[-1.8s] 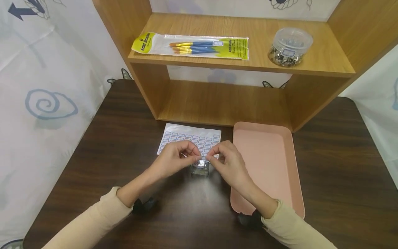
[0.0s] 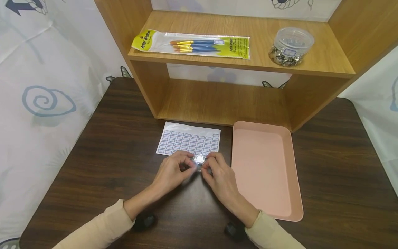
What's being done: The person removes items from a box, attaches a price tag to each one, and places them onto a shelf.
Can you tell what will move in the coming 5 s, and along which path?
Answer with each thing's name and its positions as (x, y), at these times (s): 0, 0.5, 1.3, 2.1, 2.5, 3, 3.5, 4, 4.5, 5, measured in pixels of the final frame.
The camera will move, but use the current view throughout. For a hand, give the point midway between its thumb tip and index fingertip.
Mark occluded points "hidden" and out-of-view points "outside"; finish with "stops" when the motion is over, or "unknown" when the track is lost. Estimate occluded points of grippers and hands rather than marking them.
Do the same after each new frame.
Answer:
left hand: (189, 168) (190, 168) (190, 168) (189, 167) (187, 166) (162, 126) (138, 86) (141, 78) (140, 80) (140, 82)

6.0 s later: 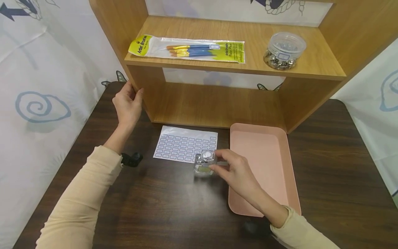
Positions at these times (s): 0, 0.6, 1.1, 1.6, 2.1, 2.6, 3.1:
small clear glass perfume bottle: (205, 163) (215, 126) (213, 114) stops
small blue-bordered white price sticker: (205, 164) (216, 128) (213, 115) stops
right hand: (205, 163) (216, 125) (213, 113) stops

